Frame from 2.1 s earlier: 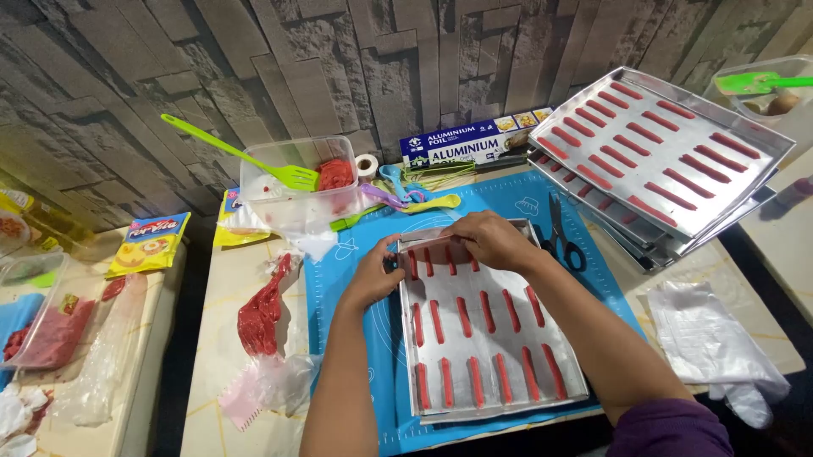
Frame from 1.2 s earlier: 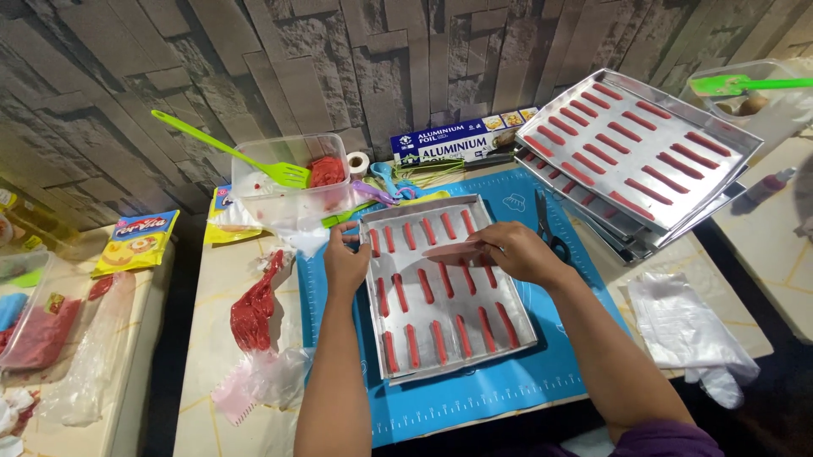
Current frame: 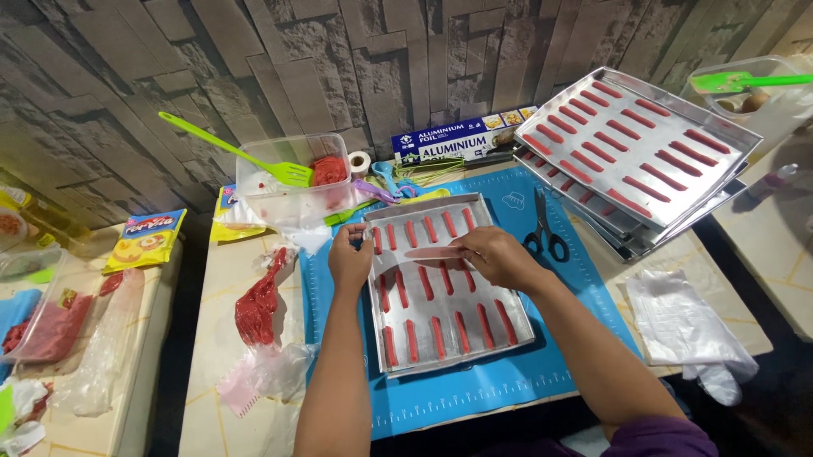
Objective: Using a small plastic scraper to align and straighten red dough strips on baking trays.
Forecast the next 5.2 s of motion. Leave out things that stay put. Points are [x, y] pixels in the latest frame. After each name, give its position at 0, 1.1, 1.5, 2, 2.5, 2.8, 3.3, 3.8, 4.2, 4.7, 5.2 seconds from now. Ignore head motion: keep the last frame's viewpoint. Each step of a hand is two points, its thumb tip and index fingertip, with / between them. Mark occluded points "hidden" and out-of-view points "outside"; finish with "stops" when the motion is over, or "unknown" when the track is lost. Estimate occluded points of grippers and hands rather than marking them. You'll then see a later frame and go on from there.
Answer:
pink plastic dough scraper: [437, 253] [435, 268] [439, 278] [458, 281] [455, 272] [458, 276] [458, 274] [445, 273] [434, 279] stops
left hand: [367, 245]/[367, 229] [379, 251]/[379, 231] [362, 241]/[365, 226] [351, 242]/[353, 231] stops
right hand: [465, 254]/[452, 250] [441, 274]/[428, 272] [463, 272]/[448, 264] [474, 280]/[462, 266] [471, 273]/[457, 258] [475, 276]/[459, 265] [472, 275]/[458, 262] [463, 277]/[445, 257] [458, 280]/[442, 271] [455, 280]/[439, 274] [454, 284]/[446, 274]

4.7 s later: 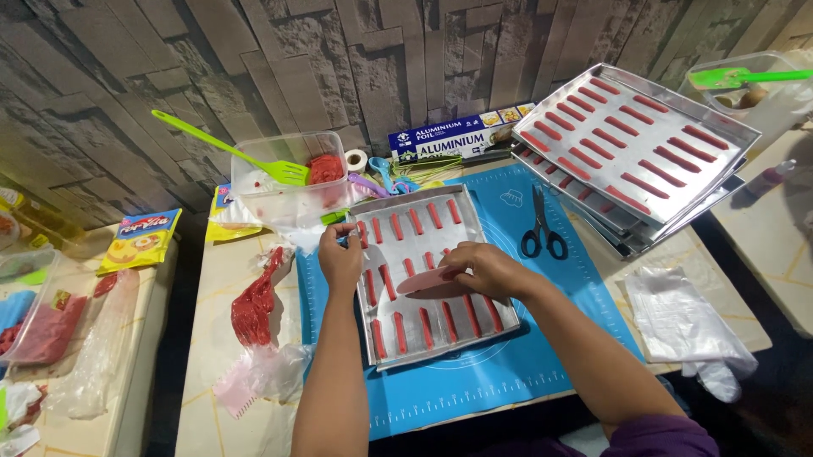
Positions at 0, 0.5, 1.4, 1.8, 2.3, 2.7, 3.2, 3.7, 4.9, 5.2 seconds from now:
pink plastic dough scraper: [429, 281] [434, 280] [424, 284] [412, 292] [410, 292] [410, 290] [432, 234] [415, 232] [392, 291] [393, 294]
left hand: [351, 240]/[353, 230] [351, 240]/[354, 230] [350, 240]/[353, 229] [352, 239]/[355, 230] [353, 240]/[356, 230] [354, 240]/[357, 231] [350, 233]/[354, 222] [392, 228]/[398, 214] [343, 229]/[348, 221] [344, 230]/[348, 222]
right hand: [454, 280]/[437, 273] [452, 284]/[444, 273] [441, 289]/[431, 279] [435, 295]/[423, 290] [428, 295]/[420, 292] [430, 296]/[422, 293] [456, 233]/[443, 232] [429, 271]/[418, 248] [416, 297]/[410, 289] [418, 297]/[413, 294]

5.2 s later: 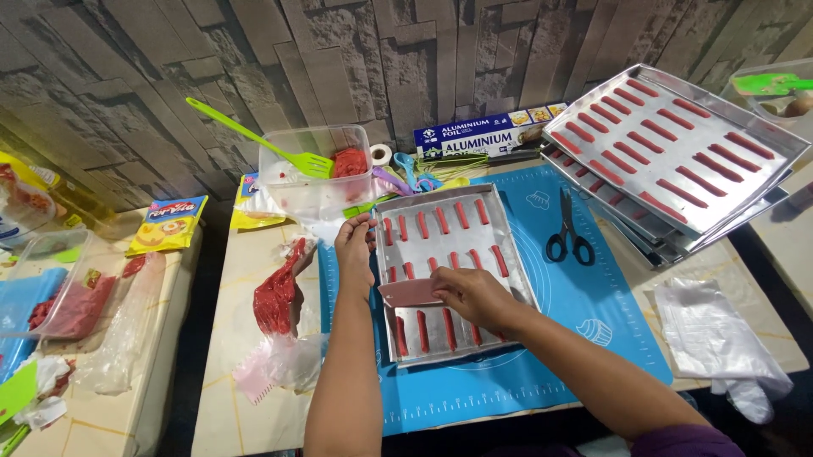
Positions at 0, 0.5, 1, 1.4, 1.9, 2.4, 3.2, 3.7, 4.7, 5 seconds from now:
pink plastic dough scraper: [413, 292] [426, 277] [418, 310] [427, 302] [467, 294] [478, 291] [499, 338] [495, 334] [457, 345] [453, 340]
left hand: [366, 225]/[370, 217] [366, 227]/[370, 218] [369, 227]/[371, 221] [381, 234]/[370, 221] stops
right hand: [437, 296]/[433, 292] [453, 281]/[444, 270] [451, 306]/[434, 305] [460, 302]/[444, 299] [497, 291]/[473, 286] [507, 291]/[487, 286] [523, 332]/[510, 328] [519, 330]/[512, 328] [481, 341]/[477, 342] [479, 338]/[476, 340]

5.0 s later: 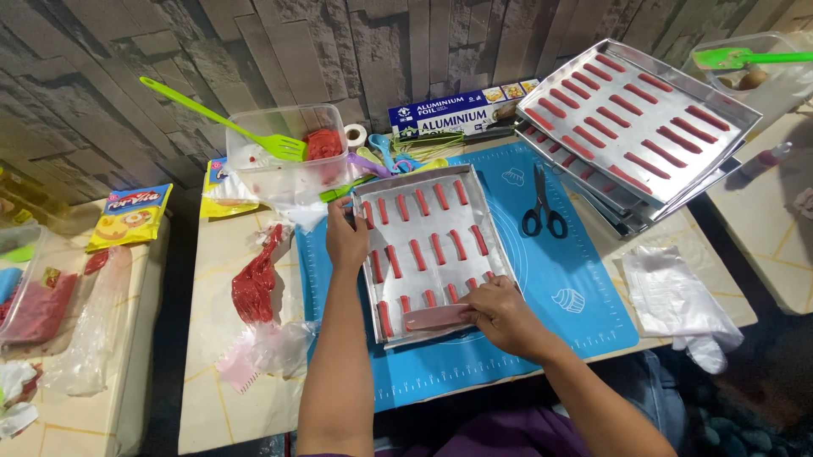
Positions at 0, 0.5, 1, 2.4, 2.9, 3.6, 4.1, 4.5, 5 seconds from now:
pink plastic dough scraper: [437, 316] [422, 319] [417, 328] [505, 159] [513, 153] [516, 153] [509, 153] [506, 154] [496, 162]
piping bag of red dough: [255, 287] [255, 287] [255, 287] [255, 287] [257, 283] [236, 167] [257, 153] stops
left hand: [358, 217]/[349, 201] [357, 217]/[348, 201] [358, 216]/[349, 201] [352, 211]/[334, 187] [278, 311]/[232, 289] [203, 183]/[190, 153] [227, 111]/[225, 108] [228, 141]/[191, 121] [375, 226]/[349, 209]
right hand: [462, 312]/[459, 314] [447, 316]/[446, 318] [439, 321]/[437, 324] [516, 171]/[515, 171] [526, 167]/[522, 159] [528, 165]/[526, 167] [522, 165]/[520, 167] [519, 166]/[517, 166] [508, 172]/[505, 166]

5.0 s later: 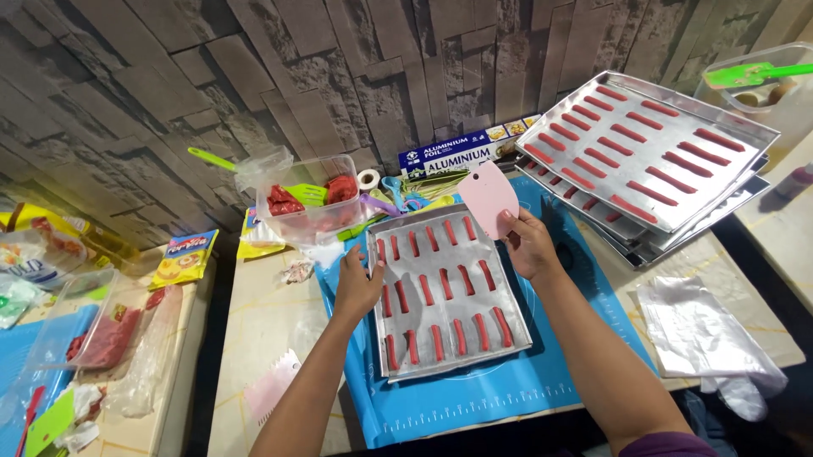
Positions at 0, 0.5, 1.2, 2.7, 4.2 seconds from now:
pink plastic dough scraper: [489, 199] [483, 204] [487, 202] outside [620, 181]
metal baking tray with red dough strips: [443, 291] [431, 306] [328, 337] [292, 333] [292, 333]
metal baking tray with red dough strips: [644, 149] [644, 149] [644, 149] [644, 149] [467, 268]
left hand: [379, 264]/[358, 248] [360, 307]/[353, 291] [262, 342]/[257, 327] [514, 171]/[522, 181] [389, 227]/[397, 245]
right hand: [500, 209]/[499, 202] [496, 215]/[493, 207] [501, 213]/[496, 208] [761, 212]/[788, 203] [629, 195]/[620, 207]

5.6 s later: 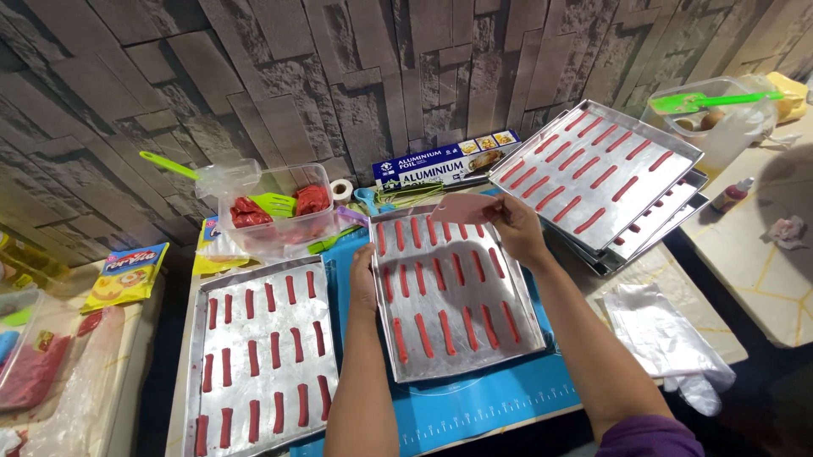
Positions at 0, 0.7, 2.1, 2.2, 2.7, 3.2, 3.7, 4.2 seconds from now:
pink plastic dough scraper: [466, 208] [464, 228] [461, 230] [462, 225] [460, 229] [438, 241] [439, 243] [428, 246]
left hand: [371, 244]/[371, 253] [379, 251]/[376, 234] [379, 254]/[372, 231] [378, 255]/[371, 231] [378, 255]/[372, 232] [373, 234]/[371, 227] [371, 239]/[374, 228] [370, 242]/[376, 232]
right hand: [489, 214]/[484, 209] [483, 225]/[478, 222] [478, 223]/[474, 222] [480, 218]/[477, 218] [482, 225]/[476, 220] [460, 235]/[452, 232] [463, 238]/[454, 234] [452, 243]/[444, 240]

